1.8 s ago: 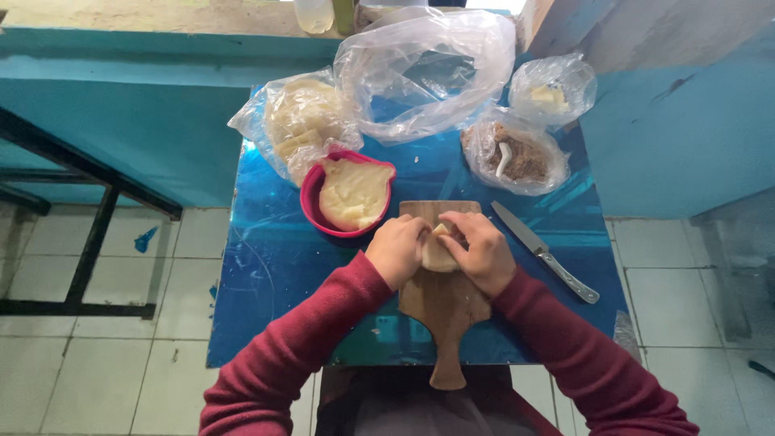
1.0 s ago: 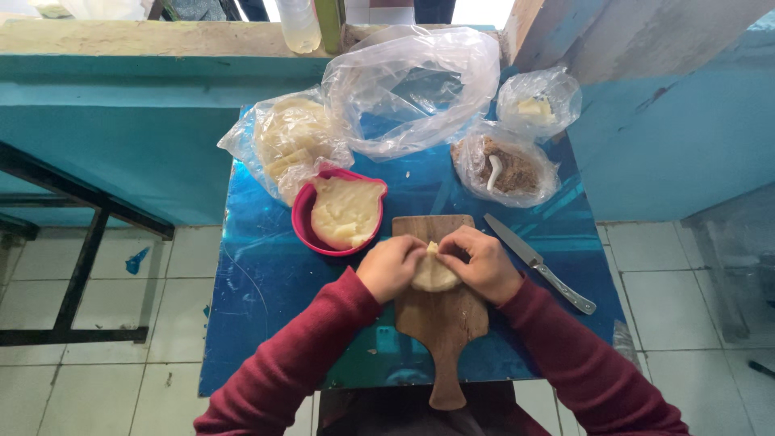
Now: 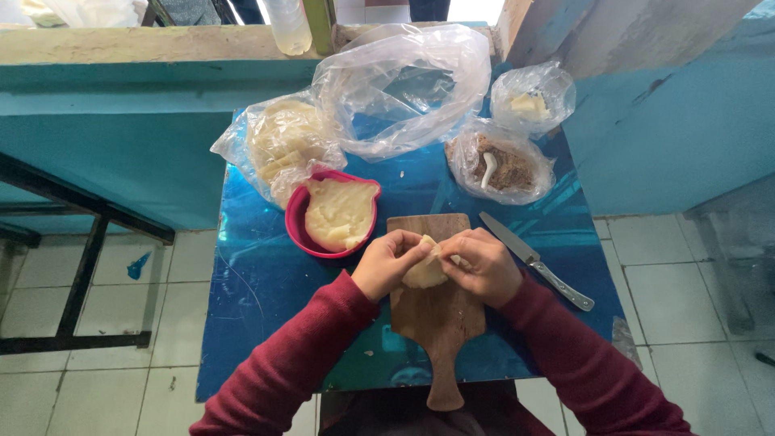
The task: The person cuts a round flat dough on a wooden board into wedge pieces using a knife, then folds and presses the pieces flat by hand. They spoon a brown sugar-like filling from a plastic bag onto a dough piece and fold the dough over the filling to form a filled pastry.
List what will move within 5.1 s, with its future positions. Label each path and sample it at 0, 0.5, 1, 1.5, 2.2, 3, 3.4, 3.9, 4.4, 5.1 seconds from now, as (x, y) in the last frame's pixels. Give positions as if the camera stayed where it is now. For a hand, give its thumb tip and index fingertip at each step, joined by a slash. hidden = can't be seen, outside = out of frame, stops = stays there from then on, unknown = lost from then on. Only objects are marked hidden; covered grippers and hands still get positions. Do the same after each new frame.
stack of dough wedges: (425, 266) (409, 308) (427, 337) (436, 309) (431, 300) (399, 319) (403, 313) (402, 316) (421, 297) (425, 303)
thin dough wedge: hidden (435, 252) (431, 261) (425, 250) (421, 242) stops
thin dough wedge: hidden hidden hidden hidden hidden (426, 273) (425, 262) (426, 264) (420, 253) (420, 253)
left hand: (424, 247)/(426, 243) (406, 280)/(409, 280) (428, 319)/(433, 310) (429, 298)/(445, 283) (421, 281)/(440, 275) (398, 301)/(416, 284) (397, 296)/(415, 251) (397, 297)/(418, 261) (414, 285)/(428, 255) (418, 283)/(436, 266)
right hand: (444, 264)/(444, 255) (455, 245)/(453, 229) (440, 255)/(431, 230) (440, 249)/(435, 221) (449, 295)/(443, 284) (443, 259)/(436, 234) (438, 245)/(441, 221) (445, 253)/(446, 227) (431, 284)/(432, 268) (434, 295)/(434, 281)

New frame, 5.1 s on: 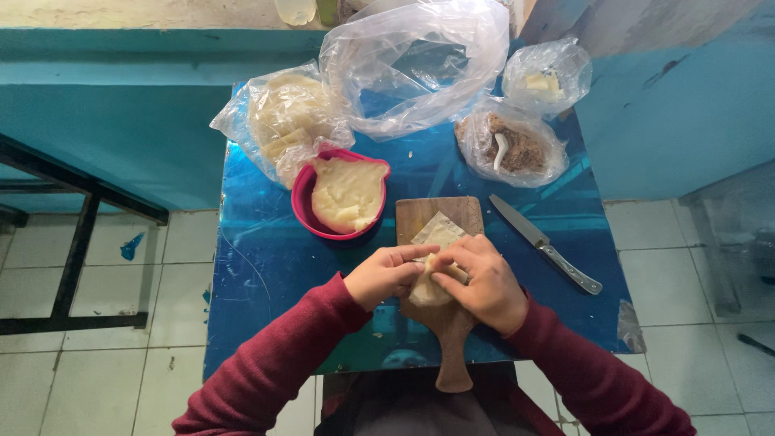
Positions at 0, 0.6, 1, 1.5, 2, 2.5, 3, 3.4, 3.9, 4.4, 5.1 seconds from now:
stack of dough wedges: (429, 286) (423, 280) (399, 271) (395, 275) (400, 279) (424, 291) (426, 290) (427, 293) (432, 289) stops
thin dough wedge: hidden hidden (438, 285) (440, 270) (437, 259) (441, 244) stops
left hand: (422, 266)/(440, 249) (418, 266)/(434, 246) (389, 252)/(399, 230) (385, 254)/(398, 232) (388, 258)/(404, 234) (416, 268)/(432, 232) (421, 269)/(433, 235) (424, 269)/(434, 238) (425, 274)/(431, 231) (421, 271)/(427, 230) (424, 294)/(430, 223)
right hand: (438, 278)/(439, 264) (447, 300)/(454, 293) (446, 291)/(441, 268) (448, 257)/(443, 232) (444, 248)/(444, 226) (435, 274)/(438, 262) (442, 277)/(443, 268) (444, 282)/(442, 273) (450, 274)/(450, 265) (453, 287)/(448, 271) (491, 239)/(479, 240)

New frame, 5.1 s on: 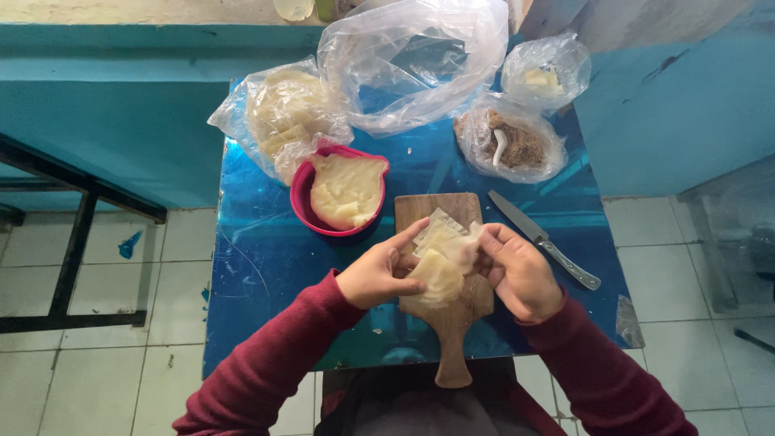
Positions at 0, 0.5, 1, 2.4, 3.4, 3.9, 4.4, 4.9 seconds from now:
stack of dough wedges: (434, 280) (399, 263) (388, 256) (424, 249) (393, 242) (414, 218) (442, 201) (461, 192)
thin dough wedge: (464, 248) (450, 258) (442, 258) hidden (443, 251) stops
left hand: (423, 290)/(428, 219) (389, 273)/(398, 201) (380, 265)/(389, 196) (417, 286)/(417, 204) (387, 246)/(390, 196) (398, 223)/(408, 172) (426, 210)/(448, 151) (401, 263)/(410, 240)
right hand: (489, 235)/(477, 236) (477, 257)/(473, 247) (454, 267)/(458, 261) (437, 284)/(435, 267) (456, 264)/(462, 260) (454, 279)/(460, 270) (462, 252)/(469, 229) (467, 203)/(464, 193)

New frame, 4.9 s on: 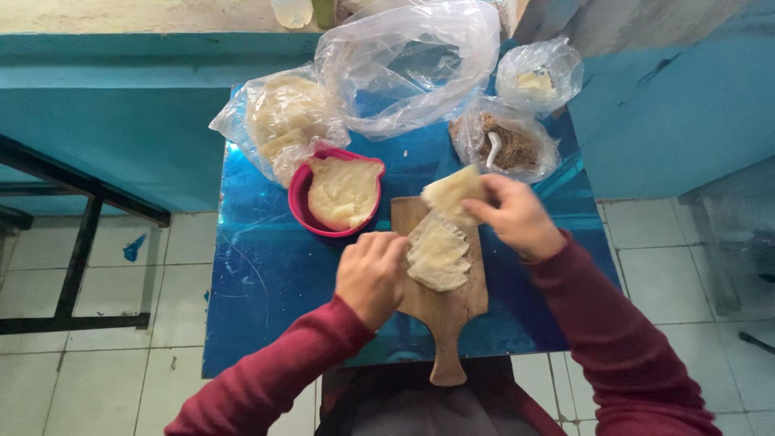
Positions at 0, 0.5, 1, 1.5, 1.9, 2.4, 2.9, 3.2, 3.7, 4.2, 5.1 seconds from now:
stack of dough wedges: (454, 194) (395, 214) stops
left hand: (399, 264)/(408, 242) (370, 241)/(369, 235) (385, 252)/(382, 233) (410, 264)/(418, 236) (389, 242)/(394, 218) (422, 285)/(424, 247) stops
right hand: (464, 205)/(462, 195) (405, 208)/(392, 187) (404, 202)/(382, 204) (467, 239)/(463, 218) (459, 231)/(455, 213) (473, 263)/(436, 249) (467, 251)/(430, 241) (464, 229)/(427, 219) (480, 245)/(441, 259) (477, 220)/(435, 222) (468, 246)/(432, 252)

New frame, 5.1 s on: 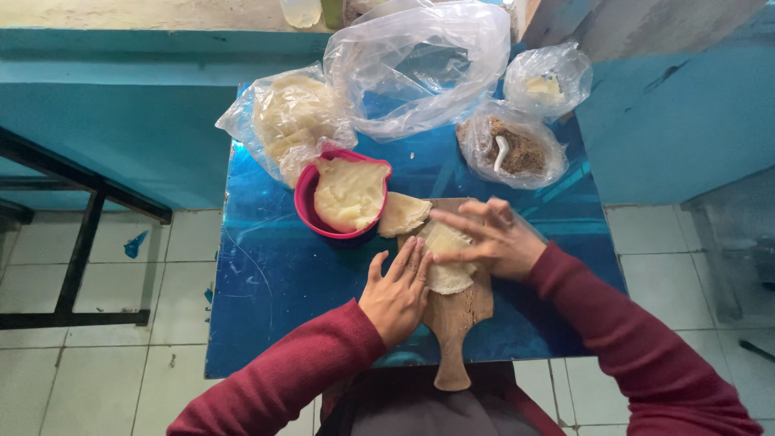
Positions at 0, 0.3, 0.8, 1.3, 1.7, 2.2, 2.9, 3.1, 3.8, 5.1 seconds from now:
plastic bag of brown filling: (511, 147) (511, 147) (521, 187) stops
white plastic spoon: (501, 151) (501, 151) (501, 151) (513, 185) (543, 189) (551, 203) (468, 274) (464, 278) (541, 200) (464, 278)
left hand: (422, 290)/(425, 250) (421, 292)/(424, 250) (420, 289)/(424, 251) (414, 279)/(417, 251) (418, 275)/(408, 272) (423, 277)/(412, 273) (427, 278)/(417, 275) (428, 279)/(419, 272) (427, 281)/(421, 275) (420, 279)/(422, 269)
right hand: (472, 249)/(436, 254) (515, 198)/(501, 179) (529, 248)/(527, 210) (513, 200)/(506, 191) (554, 186)/(550, 182) (598, 202)/(586, 199) (494, 287)/(486, 278) (485, 298)/(479, 288) (559, 198)/(555, 194) (499, 303)/(484, 291)

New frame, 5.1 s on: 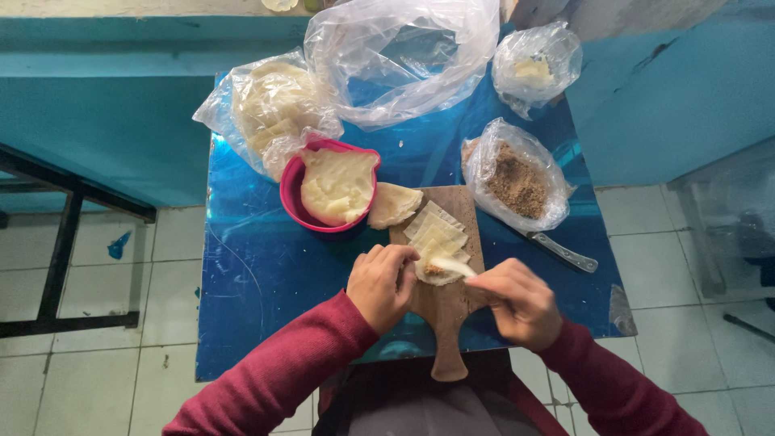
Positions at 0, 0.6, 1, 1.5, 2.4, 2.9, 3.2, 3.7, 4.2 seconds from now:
white plastic spoon: (457, 266) (518, 183) (519, 190) stops
left hand: (413, 269)/(414, 259) (419, 272)/(420, 263) (419, 272)/(419, 261) (426, 276)/(428, 269) (430, 292)/(430, 275) (432, 274)/(427, 269) (429, 271)/(423, 263) (422, 278)/(423, 270) (423, 263)/(424, 261)
right hand: (492, 290)/(477, 278) (517, 224)/(516, 204) (464, 268)/(474, 267) (456, 273)/(463, 268) (451, 286)/(449, 273) (444, 271)/(451, 269) (441, 268)/(452, 264) (444, 276)/(440, 266) (446, 262)/(443, 256)

